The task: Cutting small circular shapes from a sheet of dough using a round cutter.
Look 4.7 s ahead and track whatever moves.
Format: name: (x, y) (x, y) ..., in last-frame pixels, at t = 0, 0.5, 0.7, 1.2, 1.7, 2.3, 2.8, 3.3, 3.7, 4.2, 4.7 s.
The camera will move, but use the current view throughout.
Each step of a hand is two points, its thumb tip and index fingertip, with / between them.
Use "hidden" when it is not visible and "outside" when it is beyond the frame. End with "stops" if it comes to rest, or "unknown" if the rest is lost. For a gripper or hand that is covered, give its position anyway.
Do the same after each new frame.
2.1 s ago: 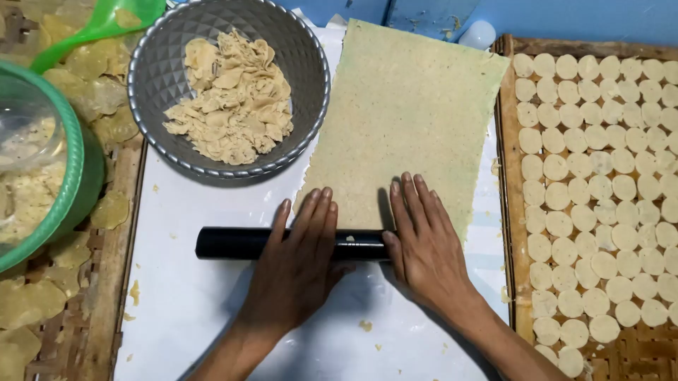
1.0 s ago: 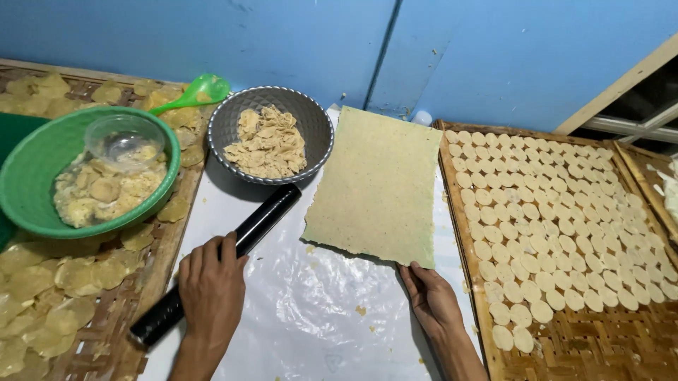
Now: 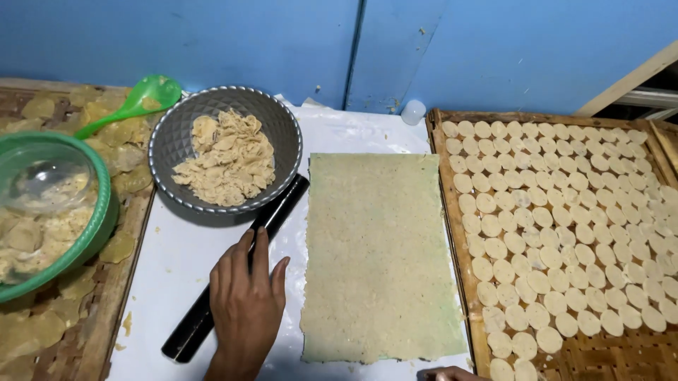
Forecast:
black rolling pin: (238, 267) (166, 307) (144, 296) (155, 276) stops
small translucent white round cutter: (413, 111) (413, 111) (413, 111) (413, 112) (378, 156) (303, 194) (300, 194) (309, 203) (334, 205) (327, 202) (325, 204)
left hand: (285, 257)/(263, 231) (170, 335)/(125, 318) (186, 292)/(152, 270) (313, 175)/(308, 143) (291, 205)/(305, 183) (288, 208)/(301, 183) (288, 212)/(302, 182) (289, 209)/(303, 187) (291, 215)/(305, 197) stops

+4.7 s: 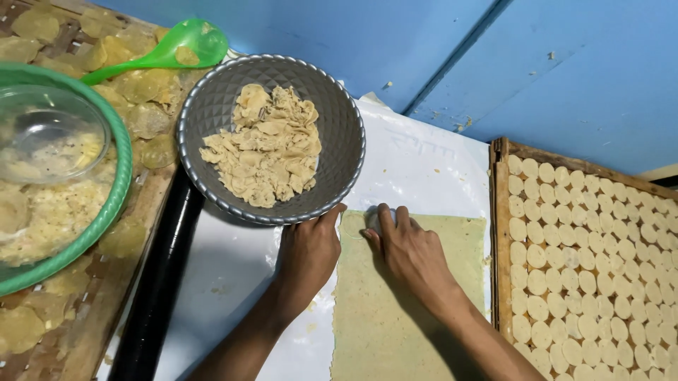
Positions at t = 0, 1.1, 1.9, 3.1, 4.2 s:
small translucent white round cutter: (376, 222) (402, 221) (435, 233) (463, 238) (467, 233)
right hand: (370, 231)/(381, 210) (394, 230)/(402, 213) (423, 241)/(433, 216) (451, 245)/(462, 223) (454, 238)/(461, 220)

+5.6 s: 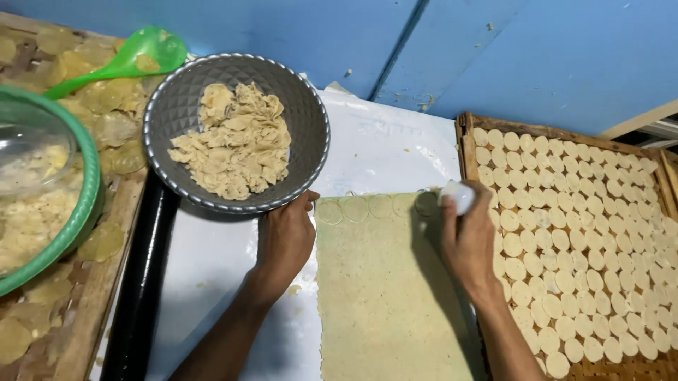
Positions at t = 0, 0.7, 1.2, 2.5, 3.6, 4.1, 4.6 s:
small translucent white round cutter: (457, 198) (324, 228) (323, 229) (345, 228) (375, 224) (373, 225) (405, 228)
right hand: (447, 196)/(461, 186) (312, 234)/(336, 231) (316, 243)/(330, 220) (338, 239)/(350, 220) (363, 234)/(381, 220) (363, 236)/(373, 216) (398, 238)/(410, 215)

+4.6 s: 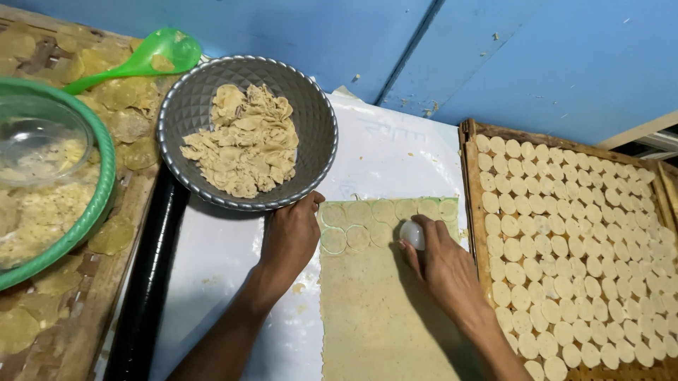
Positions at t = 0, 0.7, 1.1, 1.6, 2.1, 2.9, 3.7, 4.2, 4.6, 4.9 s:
small translucent white round cutter: (412, 234) (402, 228) (402, 231) (415, 235) (428, 233) (427, 229) (457, 241) (445, 231) (449, 229) (460, 232)
right hand: (405, 244)/(417, 221) (391, 234)/(405, 224) (395, 239)/(400, 227) (408, 246)/(414, 226) (418, 242)/(432, 228) (421, 232)/(428, 227) (449, 250)/(463, 230) (439, 236)/(449, 231) (445, 236)/(449, 225) (471, 219)/(458, 218)

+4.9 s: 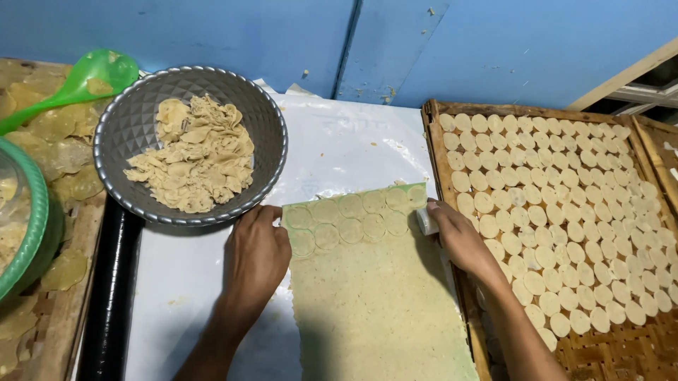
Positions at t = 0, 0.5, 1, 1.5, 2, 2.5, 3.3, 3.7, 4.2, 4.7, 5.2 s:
rectangular dough sheet on green plastic: (373, 296) (374, 281) stops
small translucent white round cutter: (427, 220) (416, 206) (304, 249) (299, 240) (318, 239) (331, 240) (329, 235) (368, 236) (353, 230) (352, 230) (389, 235)
left hand: (274, 231)/(281, 215) (276, 215)/(285, 190) (273, 221)/(290, 201) (272, 210)/(287, 203) (275, 211)/(288, 202) (272, 217)/(289, 193) stops
right hand: (433, 206)/(425, 206) (421, 193)/(431, 168) (291, 262)/(308, 238) (295, 256)/(307, 233) (317, 251)/(323, 228) (322, 252)/(333, 226) (319, 248)/(327, 228) (363, 252)/(369, 225) (342, 241)/(361, 228) (345, 242)/(355, 225) (383, 251)/(389, 228)

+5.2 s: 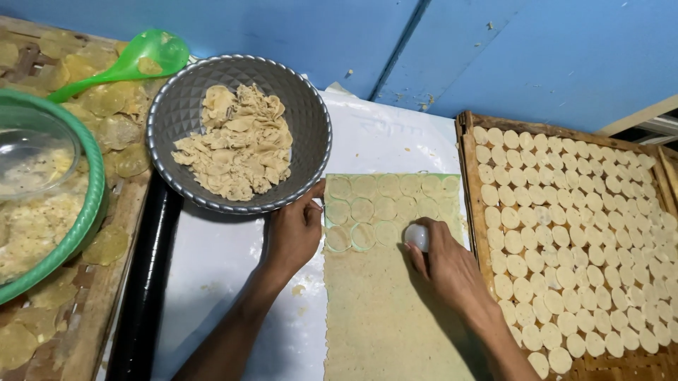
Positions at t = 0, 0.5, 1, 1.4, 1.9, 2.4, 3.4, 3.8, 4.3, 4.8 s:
rectangular dough sheet on green plastic: (398, 275) (398, 275) (398, 275) (398, 275) (398, 275) (398, 275) (398, 275) (398, 275) (402, 276) (401, 258)
small translucent white round cutter: (416, 237) (409, 227) (404, 228) (439, 233) (429, 229) (429, 235) (451, 229) (450, 226) (469, 206) (465, 185)
left hand: (309, 209)/(321, 182) (310, 211)/(322, 183) (308, 209)/(321, 181) (311, 211)/(322, 183) (311, 211)/(324, 182) (311, 213)/(324, 184) (310, 213)/(323, 183) (309, 211)/(322, 182) (313, 217)/(325, 189) (317, 221)/(320, 197)
right hand: (410, 252)/(417, 230) (400, 232)/(416, 221) (397, 235)/(405, 220) (434, 246)/(443, 225) (420, 237)/(432, 226) (426, 240)/(430, 228) (441, 235)/(457, 226) (442, 235)/(457, 226) (461, 195)/(466, 190) (473, 167)/(458, 178)

